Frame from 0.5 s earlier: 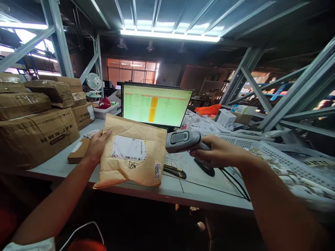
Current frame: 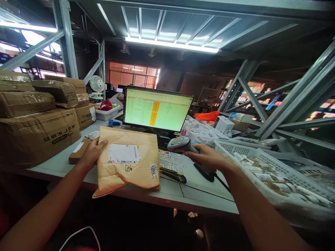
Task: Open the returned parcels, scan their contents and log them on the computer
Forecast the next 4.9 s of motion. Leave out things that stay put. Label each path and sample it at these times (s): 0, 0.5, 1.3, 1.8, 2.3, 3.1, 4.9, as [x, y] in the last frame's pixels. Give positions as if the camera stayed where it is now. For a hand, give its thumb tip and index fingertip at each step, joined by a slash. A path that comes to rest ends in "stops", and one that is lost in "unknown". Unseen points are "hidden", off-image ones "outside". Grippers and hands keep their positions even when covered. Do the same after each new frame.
tan padded envelope: [128, 160] [130, 157] [122, 177] [123, 177] [123, 136] [131, 149] [142, 150]
grey barcode scanner: [183, 146] [173, 141] [186, 169] stops
black and yellow utility knife: [173, 175] [173, 175] [173, 175] [173, 175] [165, 169] [160, 150] [175, 177]
left hand: [110, 140]/[110, 138] [113, 137]/[113, 136] [104, 164]/[102, 163] [105, 164]/[103, 163] [108, 156]/[108, 152] [122, 137]/[117, 149] [101, 135]/[102, 134]
right hand: [182, 153]/[190, 157] [176, 151]/[180, 152] [176, 147]/[175, 144] [166, 147]/[166, 145] [166, 173]/[165, 170] [159, 152]/[156, 143] unknown

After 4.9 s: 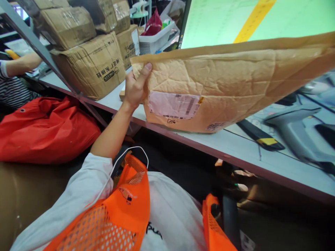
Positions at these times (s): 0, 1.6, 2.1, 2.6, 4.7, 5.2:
tan padded envelope: [215, 87] [225, 95] [214, 96] [231, 88] hidden hidden
white plastic-wrapped item: hidden hidden hidden [234, 83] [190, 71] [187, 91]
grey barcode scanner: [298, 132] [298, 132] [298, 132] [298, 132] [298, 132] [286, 120]
left hand: [147, 61]/[148, 62] [192, 74]/[204, 50] [224, 73]/[208, 71] [184, 161]/[166, 159] [173, 70]/[165, 77] [174, 88]/[168, 96]

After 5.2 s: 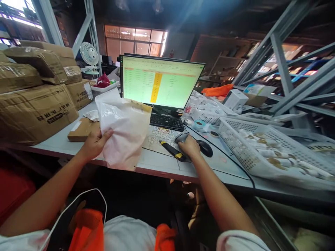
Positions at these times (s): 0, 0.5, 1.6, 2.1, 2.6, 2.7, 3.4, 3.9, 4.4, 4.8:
white plastic-wrapped item: [124, 131] [131, 134] hidden hidden hidden hidden hidden hidden hidden hidden
grey barcode scanner: [183, 139] [191, 131] [187, 138] [186, 136] [185, 134] [185, 134] [187, 139] [186, 139] [183, 128] [163, 139]
small flat cardboard box: [82, 130] [82, 130] [82, 130] [82, 130] [88, 129] [90, 130] [97, 146] [86, 156] [134, 157] [134, 157]
left hand: [113, 131]/[112, 135] [118, 138]/[114, 145] unknown
right hand: [180, 143]/[186, 139] [188, 140]/[191, 143] [185, 142]/[191, 141] [167, 124]/[166, 121] [166, 122]/[164, 119] [167, 124]/[165, 120] [183, 144]/[191, 141] [184, 144]/[191, 141] [183, 135]/[195, 141] [166, 147]/[178, 148]

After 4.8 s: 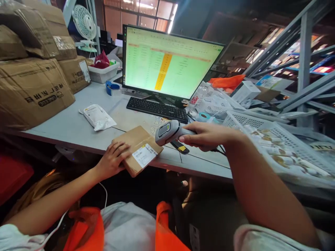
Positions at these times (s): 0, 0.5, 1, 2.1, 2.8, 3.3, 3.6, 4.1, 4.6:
grey barcode scanner: [173, 132] [188, 127] hidden [190, 134] stops
black and yellow utility knife: [180, 146] [180, 146] [180, 146] [168, 134] [166, 151] [171, 160] [175, 159] [172, 173] [164, 152]
small flat cardboard box: [137, 149] [124, 130] [121, 128] [131, 132] [135, 134] [135, 129] [135, 131] [146, 138] [133, 138]
left hand: [128, 163]/[132, 154] [116, 131]/[114, 128] [114, 129]/[112, 129] [123, 125]/[123, 126] [130, 120]/[130, 117] [124, 118]/[122, 116] [117, 130]/[114, 125] [144, 129]/[143, 122] [127, 144]/[119, 132]
right hand: [177, 142]/[188, 143] [186, 134]/[191, 134] [175, 119]/[175, 113] [168, 132]/[163, 128] [157, 138]/[156, 133] [162, 146]/[160, 139] [168, 143]/[167, 137] [167, 155]/[168, 150] [156, 139]/[155, 133]

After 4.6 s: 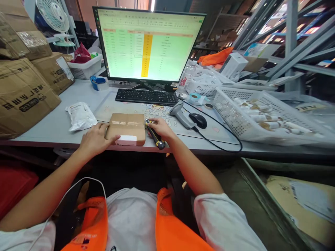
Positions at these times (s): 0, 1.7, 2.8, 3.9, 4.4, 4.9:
black and yellow utility knife: [154, 135] [156, 110] hidden hidden [163, 131] [163, 131]
left hand: [118, 135]/[110, 125] [112, 142]/[108, 132] [130, 141]/[126, 130] [118, 158]/[119, 156] [52, 110]/[84, 99] [43, 118]/[84, 105]
right hand: [148, 125]/[146, 121] [126, 124]/[126, 125] [129, 108]/[128, 106] [134, 102]/[133, 98] [118, 127]/[118, 127] [117, 130]/[120, 132]

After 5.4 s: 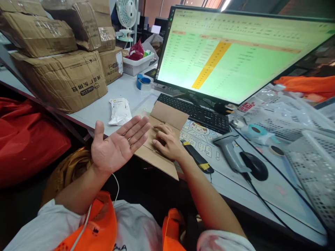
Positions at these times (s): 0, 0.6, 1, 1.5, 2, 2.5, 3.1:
left hand: [100, 118]/[139, 114] [101, 122]/[138, 116] [100, 123]/[139, 116] [91, 107]/[143, 104] [101, 115]/[175, 153] [122, 127]/[159, 120] [159, 145]/[153, 133]

